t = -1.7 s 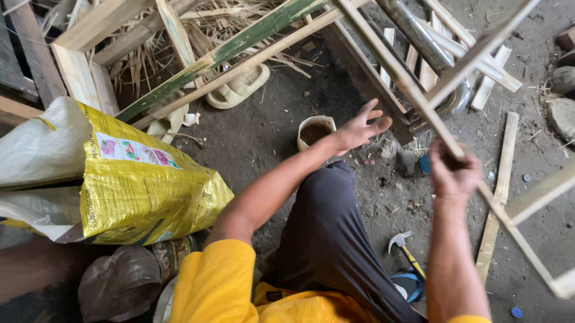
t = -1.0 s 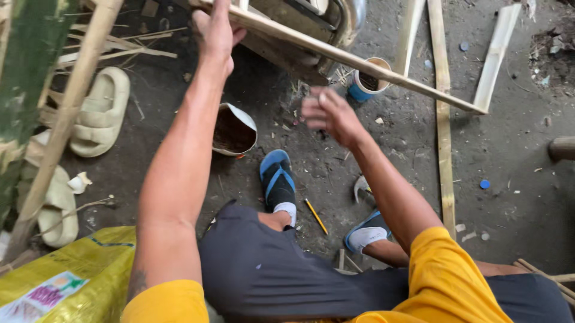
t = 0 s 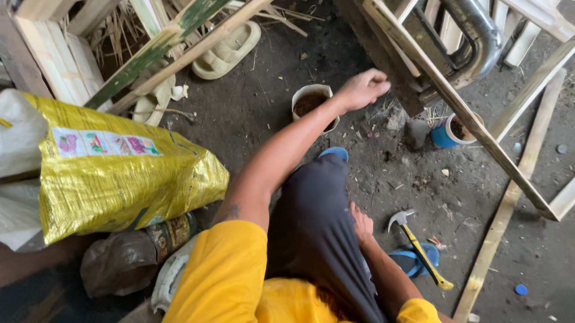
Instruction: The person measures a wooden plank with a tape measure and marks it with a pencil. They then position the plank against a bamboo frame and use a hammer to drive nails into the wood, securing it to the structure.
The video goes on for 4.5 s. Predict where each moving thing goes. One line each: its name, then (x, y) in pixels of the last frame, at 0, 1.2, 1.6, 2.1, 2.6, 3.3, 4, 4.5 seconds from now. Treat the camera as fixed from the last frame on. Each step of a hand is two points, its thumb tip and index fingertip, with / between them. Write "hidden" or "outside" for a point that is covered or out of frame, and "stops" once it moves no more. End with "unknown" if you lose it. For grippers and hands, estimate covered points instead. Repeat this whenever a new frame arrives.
long bamboo plank: (511, 196) (511, 196) (511, 196) (511, 196) (464, 265) (441, 273) (387, 176) (411, 206)
yellow and black tape measure: hidden (341, 115) (442, 106) (464, 235) (373, 225) (383, 226) (360, 214) (371, 223)
yellow pencil: hidden (343, 125) (453, 192) outside outside outside (433, 316) (458, 252)
left hand: (390, 82)/(383, 74) (336, 90)/(338, 91) (487, 47)/(474, 62) (509, 241)/(489, 218) (398, 224)/(387, 223) (412, 225)/(399, 219) (386, 207)/(375, 205) (397, 221)/(385, 219)
right hand: (345, 216)/(352, 213) (349, 117)/(353, 97) (472, 100)/(484, 104) (558, 259)/(555, 258) (436, 296)/(449, 305) outside (411, 275)/(423, 265) (424, 238)/(419, 232)

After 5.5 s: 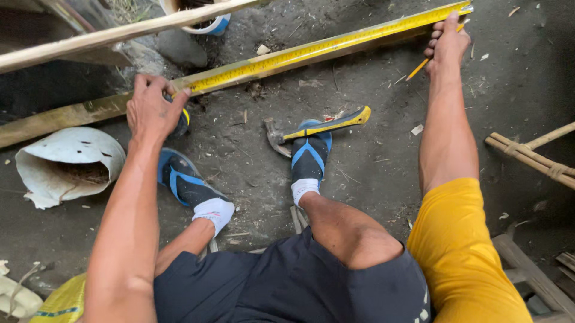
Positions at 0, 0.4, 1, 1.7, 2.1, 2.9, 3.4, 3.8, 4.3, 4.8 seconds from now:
yellow and black tape measure: (179, 120) (175, 117) (176, 116) (113, 140) (108, 150) (133, 135) (137, 134) (151, 156) (168, 184) (195, 195)
yellow pencil: (424, 63) (324, 63) (295, 68) (297, 76) (293, 70) (66, 167) (98, 145) (104, 165) (225, 185) (258, 184)
left hand: (187, 94)/(170, 93) (172, 85)/(153, 87) (172, 82)/(155, 90) (98, 112)/(79, 115) (88, 125)/(73, 130) (109, 119)/(99, 123) (112, 120)/(102, 122) (111, 113)/(102, 115) (179, 177)/(178, 167) (204, 231)/(207, 227)
right hand: (461, 8)/(443, 26) (320, 51)/(324, 47) (285, 59)/(290, 56) (293, 56)/(299, 55) (310, 38)/(308, 34) (126, 119)/(125, 117) (142, 111)/(149, 106) (152, 131)/(157, 128) (248, 154)/(247, 148) (275, 177)/(279, 166)

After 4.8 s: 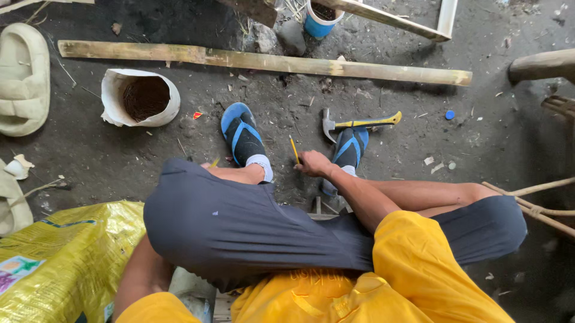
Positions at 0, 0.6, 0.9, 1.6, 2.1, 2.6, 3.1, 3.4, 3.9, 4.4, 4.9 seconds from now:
ladder-like bamboo frame: (391, 20) (391, 20) (381, 30) (331, 42) (279, 54) (305, 41) (283, 59) (285, 57) (409, 58) (319, 56) (326, 58)
long bamboo plank: (267, 63) (267, 63) (267, 63) (309, 62) (319, 83) (376, 136) (371, 147) (347, 134) (386, 129) (419, 69) (428, 62)
yellow and black tape measure: (214, 164) hidden hidden hidden hidden (197, 201) hidden hidden hidden hidden hidden
left hand: (213, 192)/(213, 192) (202, 141)/(199, 139) unknown
right hand: (295, 168)/(300, 163) (335, 71)/(320, 78) (372, 5)/(347, 22) (331, 89)/(342, 84) (349, 107)/(358, 93) (450, 148)/(458, 137) (457, 146)/(463, 138) (457, 132)/(464, 122) (432, 94)/(459, 71) (442, 69)/(466, 53) (448, 80)/(477, 44)

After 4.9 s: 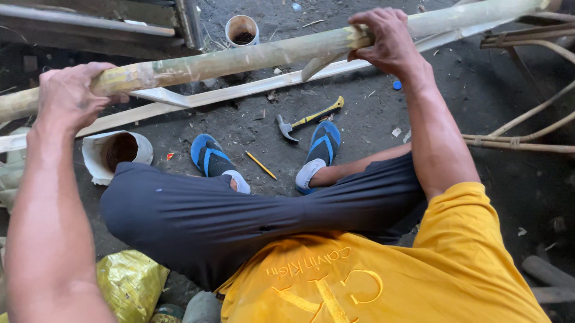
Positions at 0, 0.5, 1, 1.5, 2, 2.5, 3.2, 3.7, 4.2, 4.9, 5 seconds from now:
ladder-like bamboo frame: (261, 86) (264, 83) (216, 100) (211, 105) (245, 79) (250, 62) (230, 76) (251, 82) (229, 85) (238, 78) (218, 88)
long bamboo plank: (261, 56) (256, 56) (228, 74) (227, 62) (206, 44) (186, 51) (206, 41) (218, 50) (200, 44) (213, 41) (186, 50)
left hand: (130, 99)/(112, 72) (115, 115)/(91, 77) (129, 118)/(110, 81) (130, 107)/(116, 86) (135, 82)/(116, 62) (171, 73)/(157, 51) (178, 77)/(159, 46) (179, 80)/(167, 52) (175, 74)/(162, 51) (184, 69)/(171, 37) (176, 75)/(159, 45)
right hand: (350, 59)/(354, 22) (362, 49)/(361, 22) (344, 66)/(341, 37) (337, 42)/(347, 15) (345, 25)/(350, 27) outside (310, 22)/(326, 19) outside (294, 13)/outside (221, 48)/(212, 18) (212, 53)/(201, 30)

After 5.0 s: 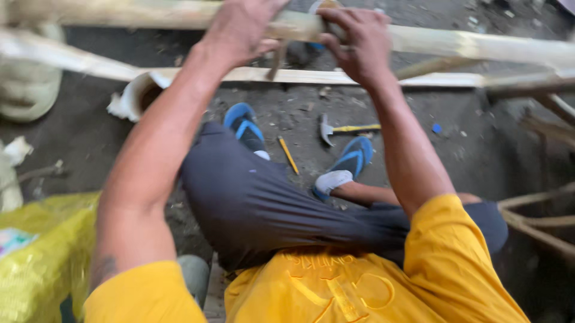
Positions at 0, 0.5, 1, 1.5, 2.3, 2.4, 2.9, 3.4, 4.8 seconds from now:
ladder-like bamboo frame: (310, 77) (193, 78) (197, 74) (284, 68) (315, 69) (316, 72) (320, 74) (310, 81) (320, 74)
long bamboo plank: (301, 26) (250, 36) (249, 35) (262, 27) (308, 27) (309, 29) (320, 25) (309, 27) (313, 14)
claw hammer with yellow and black handle: (349, 129) (349, 129) (349, 129) (349, 129) (351, 128) (350, 132) (378, 66) (339, 45) (374, 68)
small metal nail: hidden hidden hidden hidden (287, 9) (289, 7) (295, 3) (290, 11) (293, 24)
left hand: (278, 45)/(281, 8) (141, 116)/(144, 117) (150, 118)/(152, 116) (214, 77)/(217, 73) (283, 19)/(283, 16) (286, 21)/(285, 18) (294, 17)/(290, 13) (292, 23)/(287, 18) (285, 33)/(277, 6)
right hand: (322, 41)/(326, 14) (306, 54)/(312, 31) (305, 50)/(310, 27) (313, 41)/(317, 16) (345, 132)/(343, 124) (347, 133)/(345, 127) (373, 104)/(379, 73) (351, 81)/(354, 39) (373, 96)/(384, 67)

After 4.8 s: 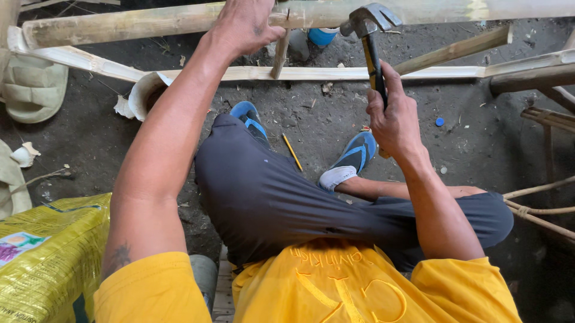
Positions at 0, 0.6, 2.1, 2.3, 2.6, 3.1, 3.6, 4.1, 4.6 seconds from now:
ladder-like bamboo frame: (319, 74) (309, 76) (317, 76) (312, 77) (315, 78) (316, 79) (297, 84) (224, 80) (298, 71)
long bamboo plank: (310, 13) (312, 19) (317, 16) (315, 18) (315, 19) (312, 24) (295, 38) (265, 46) (274, 54)
claw hammer with yellow and black handle: (373, 65) (355, 40) (513, 93) (372, 57) (495, 51) (525, 89) (350, 8) (351, 10) (360, 16)
left hand: (282, 33)/(273, 7) (291, 40)/(280, 10) (288, 41)/(284, 6) (288, 43)/(284, 8) (287, 42)/(282, 12) (284, 43)/(280, 12) (258, 58)/(252, 32) (153, 117)/(157, 114) (169, 113)/(168, 110)
right hand: (373, 93)/(383, 63) (360, 78)/(368, 33) (492, 76)/(454, 54) (360, 72)/(372, 46) (428, 81)/(430, 57) (415, 79)/(410, 73) (346, 33)/(360, 20) (354, 46)/(360, 35) (360, 48)/(366, 36)

